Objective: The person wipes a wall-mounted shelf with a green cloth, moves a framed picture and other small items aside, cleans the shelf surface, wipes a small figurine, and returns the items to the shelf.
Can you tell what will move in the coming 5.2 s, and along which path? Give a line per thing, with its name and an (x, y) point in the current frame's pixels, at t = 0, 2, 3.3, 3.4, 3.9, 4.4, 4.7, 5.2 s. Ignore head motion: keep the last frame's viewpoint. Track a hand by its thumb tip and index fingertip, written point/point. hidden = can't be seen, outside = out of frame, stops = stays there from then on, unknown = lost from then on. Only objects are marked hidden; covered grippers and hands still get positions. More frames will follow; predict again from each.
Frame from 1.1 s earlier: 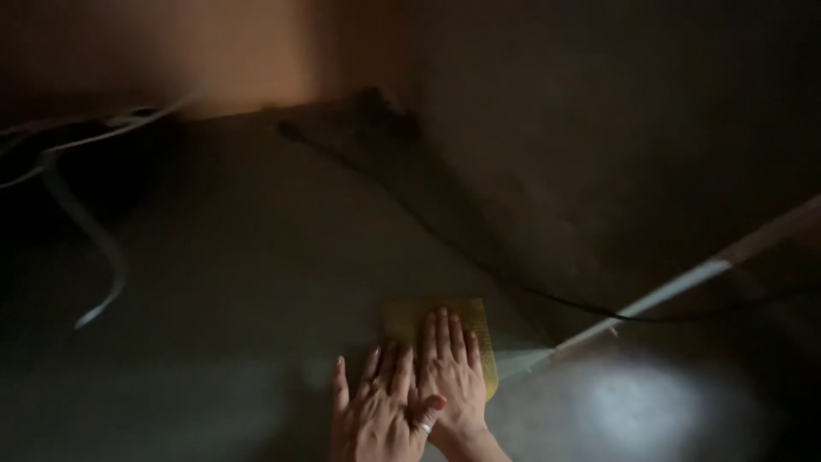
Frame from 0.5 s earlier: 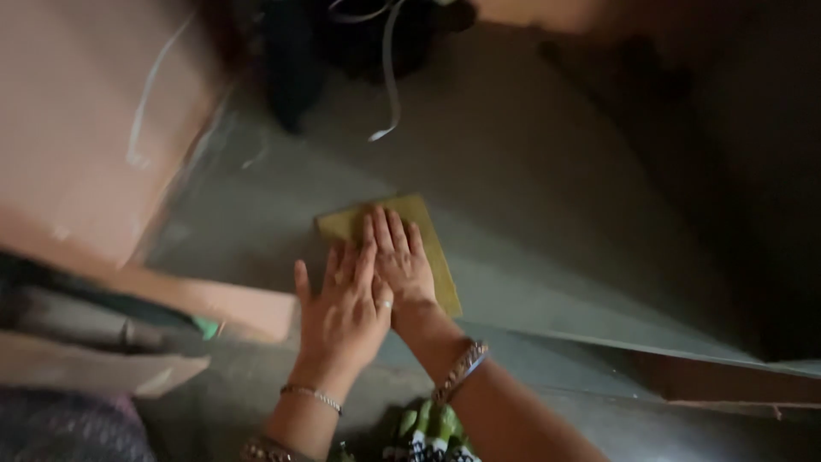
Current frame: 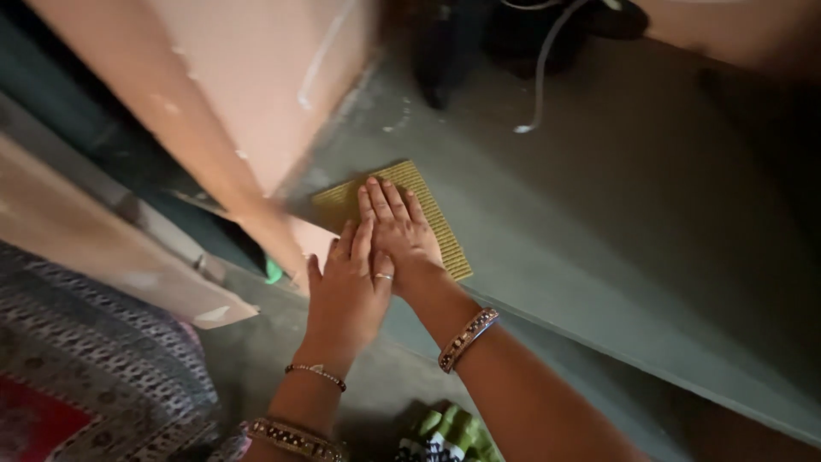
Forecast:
olive green ribbed cloth: (395, 221) outside hidden hidden hidden hidden hidden hidden
right hand: (372, 266)/(365, 187) outside unknown

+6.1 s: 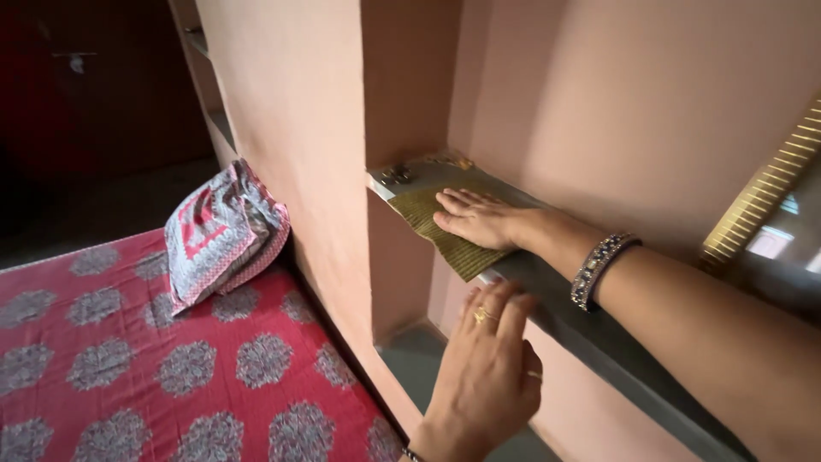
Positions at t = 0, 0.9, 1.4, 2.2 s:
olive green ribbed cloth: (455, 231) (470, 238) (480, 247) (455, 191)
gold chain trinket with dark charm: (404, 172) (464, 159) (468, 160) (296, 269)
left hand: (519, 350)/(528, 297) (443, 141)/(439, 135) (448, 161)/(444, 157) (248, 206)/(282, 221)
right hand: (439, 220)/(444, 193) (428, 219)/(464, 226) (436, 224)/(468, 201) (418, 190)/(445, 163)

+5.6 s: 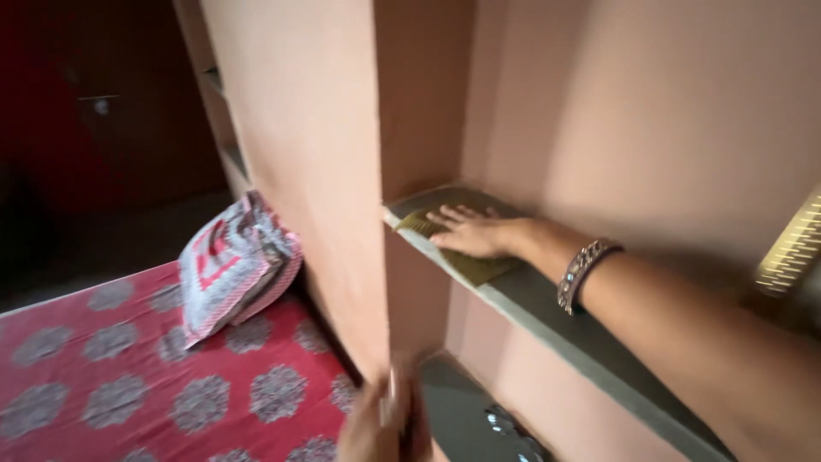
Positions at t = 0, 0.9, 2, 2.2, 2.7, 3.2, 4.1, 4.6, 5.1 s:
olive green ribbed cloth: (459, 237) (540, 335) (556, 348) (560, 353) (560, 359) (560, 359) (597, 379) (573, 337) (523, 258)
gold-framed picture: (795, 257) (795, 257) (795, 257) (795, 257) (795, 257) (795, 257) (795, 257) (795, 257) outside
gold chain trinket with dark charm: hidden (633, 217) (591, 275) (607, 280) (612, 270) (593, 255) hidden hidden (449, 182)
left hand: (405, 331)/(431, 341) (595, 106)/(607, 110) (551, 286)/(565, 280) (545, 279)/(565, 275) (547, 279)/(576, 255) (551, 271)/(575, 250) (441, 154)/(447, 142) (465, 206)/(469, 199) (498, 186)/(505, 173)
right hand: (432, 238)/(433, 210) (497, 299)/(486, 283) (513, 303)/(504, 303) (519, 301)/(505, 308) (534, 279)/(512, 282) (546, 273)/(540, 281) (557, 354)/(544, 299) (535, 327)/(542, 268) (485, 248)/(505, 217)

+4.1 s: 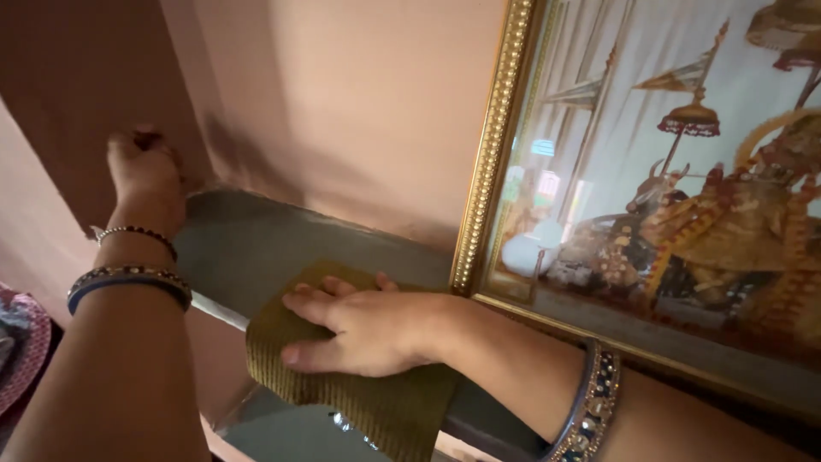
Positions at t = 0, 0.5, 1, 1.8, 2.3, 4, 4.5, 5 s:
olive green ribbed cloth: (359, 357) (332, 323) (277, 255) (359, 328) (376, 355) (413, 421) stops
gold-framed picture: (699, 167) (699, 167) (622, 178) (545, 190) (517, 161) (484, 137) (482, 137) (463, 143)
white and yellow card packet: hidden hidden hidden hidden hidden (701, 241) (670, 275) (621, 329)
left hand: (159, 151)/(162, 135) (213, 207)/(220, 198) (212, 184)/(221, 165) (384, 206)/(399, 212) (352, 143)/(368, 155) (277, 126)/(298, 135) (264, 126)/(287, 132) (257, 132)/(274, 141)
right hand: (289, 363)/(292, 297) (267, 341)/(288, 262) (219, 259)/(250, 213) (337, 300)/(329, 297) (327, 340)/(325, 331) (725, 348)/(727, 319) (629, 285)/(618, 232) (548, 283)/(559, 287)

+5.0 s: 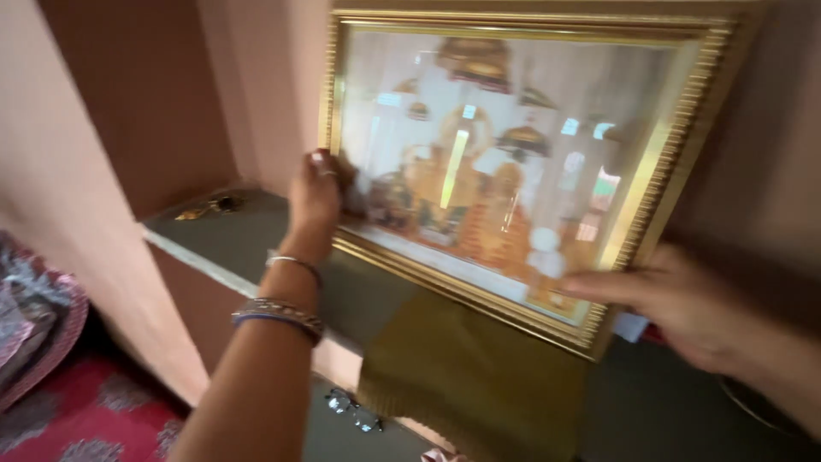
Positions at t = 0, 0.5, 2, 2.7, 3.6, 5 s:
olive green ribbed cloth: (475, 382) (475, 382) (475, 382) (475, 382) (445, 336) (530, 395)
gold-framed picture: (503, 167) (418, 131) (364, 110) (338, 106) (318, 114) (282, 129)
white and yellow card packet: (634, 327) (593, 273) (479, 227) (449, 221) (378, 193) (378, 193)
left hand: (325, 154)/(335, 162) (345, 150)/(304, 147) (487, 258)/(394, 171) (457, 251)/(377, 162) (432, 240)/(324, 158) (360, 237)/(302, 176)
right hand: (570, 286)/(580, 292) (456, 240)/(455, 231) (470, 211)/(472, 201) (440, 205)/(429, 190) (399, 320)/(410, 284) (486, 387)/(464, 333)

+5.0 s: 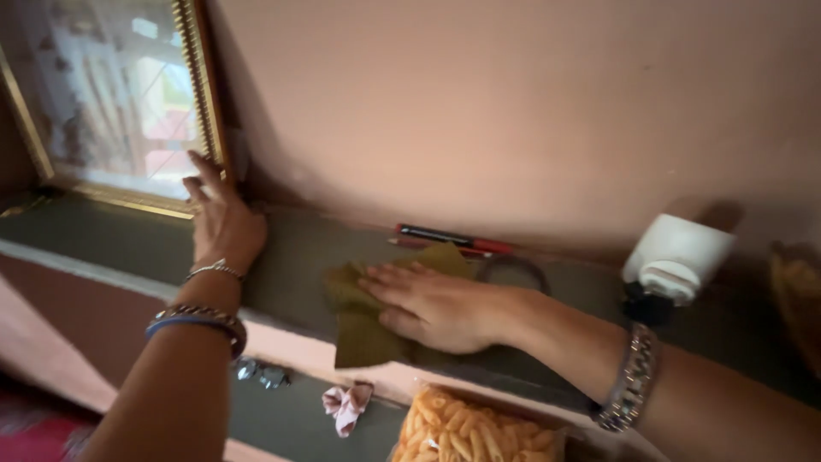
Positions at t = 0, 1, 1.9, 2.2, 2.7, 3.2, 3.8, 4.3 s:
olive green ribbed cloth: (391, 305) (392, 305) (507, 351) (511, 349) (531, 359) (524, 361) (524, 323) (482, 233)
gold-framed picture: (109, 90) (155, 116) stops
red and black pens: (452, 240) (452, 240) (451, 251) (454, 248) (460, 231) (534, 242) (524, 192) (409, 207)
left hand: (260, 209)/(184, 153) (336, 195)/(317, 161) (433, 252)/(439, 235) (440, 254)/(440, 246) (435, 259)/(448, 241) (516, 261)/(532, 242) (513, 238)/(533, 197) (482, 190)/(514, 194)
right hand: (380, 318)/(363, 279) (378, 319)/(351, 288) (522, 367)/(486, 340) (520, 371)/(486, 337) (539, 384)/(503, 343) (555, 388)/(505, 344) (553, 326)/(518, 302) (488, 222)/(479, 189)

